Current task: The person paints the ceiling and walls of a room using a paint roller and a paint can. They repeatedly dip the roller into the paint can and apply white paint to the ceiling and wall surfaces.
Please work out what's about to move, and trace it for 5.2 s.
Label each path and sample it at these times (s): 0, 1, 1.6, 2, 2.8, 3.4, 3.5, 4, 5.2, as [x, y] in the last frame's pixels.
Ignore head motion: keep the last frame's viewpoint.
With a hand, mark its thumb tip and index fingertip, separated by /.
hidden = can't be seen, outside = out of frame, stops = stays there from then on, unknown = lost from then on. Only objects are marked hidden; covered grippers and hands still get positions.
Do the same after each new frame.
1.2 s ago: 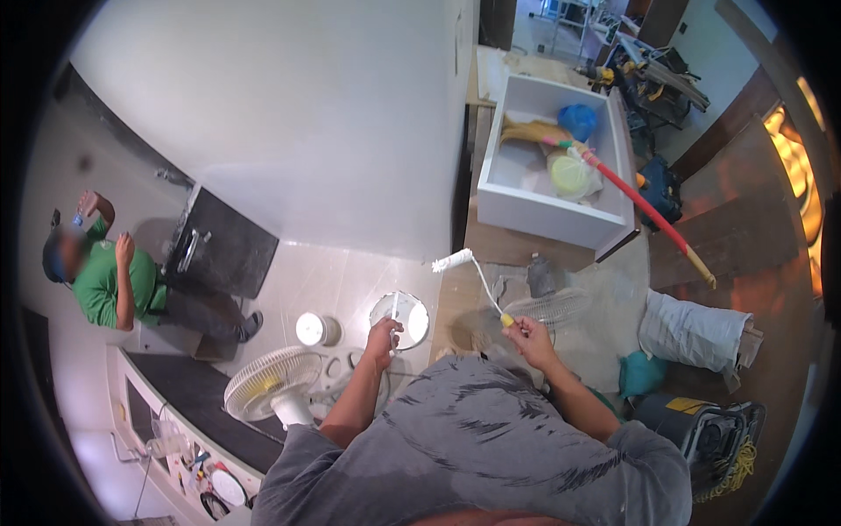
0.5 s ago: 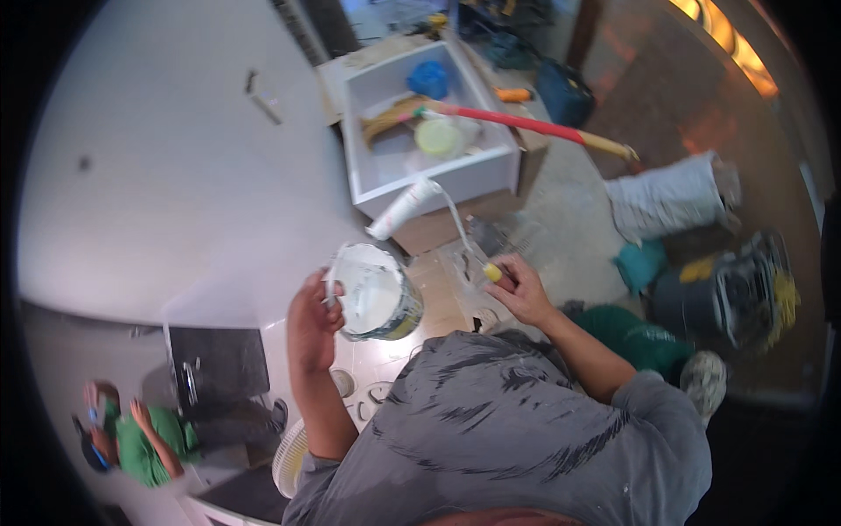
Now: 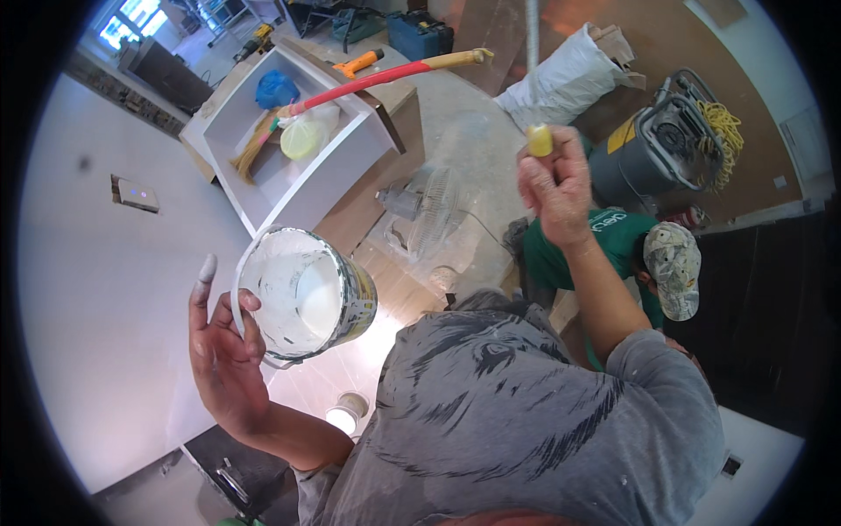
green and yellow paint can: [305, 295] [278, 173] outside outside outside outside outside [215, 13] [205, 79]
small paint roller with yellow-tipped handle: [534, 66] [656, 4] outside outside outside outside outside outside [203, 67]
right hand: [522, 163]/[531, 133] [637, 59]/[642, 54] [597, 30]/[598, 24] outside outside outside outside outside [221, 50]/[214, 56]

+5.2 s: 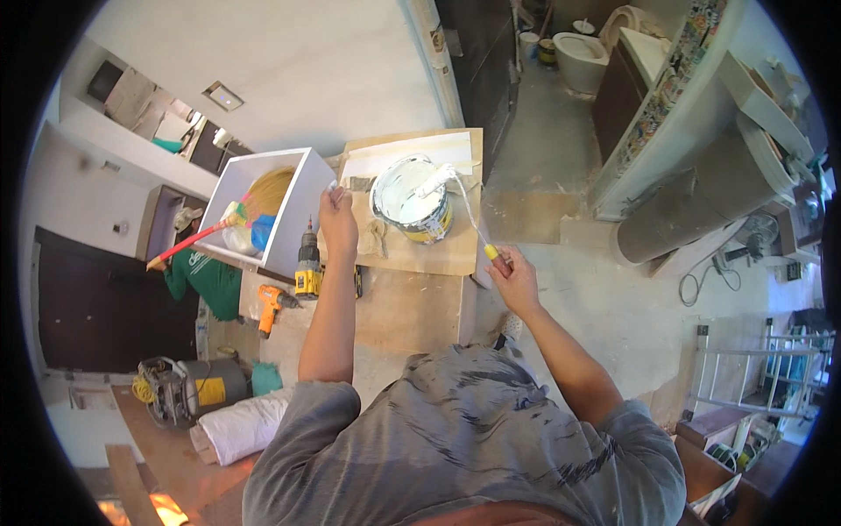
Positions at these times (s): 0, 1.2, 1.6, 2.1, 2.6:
small paint roller with yellow-tipped handle: [470, 214] [418, 247] [422, 239] [422, 239] hidden
left hand: [355, 195]/[341, 184] [402, 284]/[399, 275] [439, 279]/[433, 274] [556, 182]/[550, 182] [560, 96]/[560, 97]
right hand: [491, 268]/[498, 250] [425, 322]/[434, 302] [480, 318]/[462, 299] [590, 194]/[590, 184] [599, 93]/[604, 80]

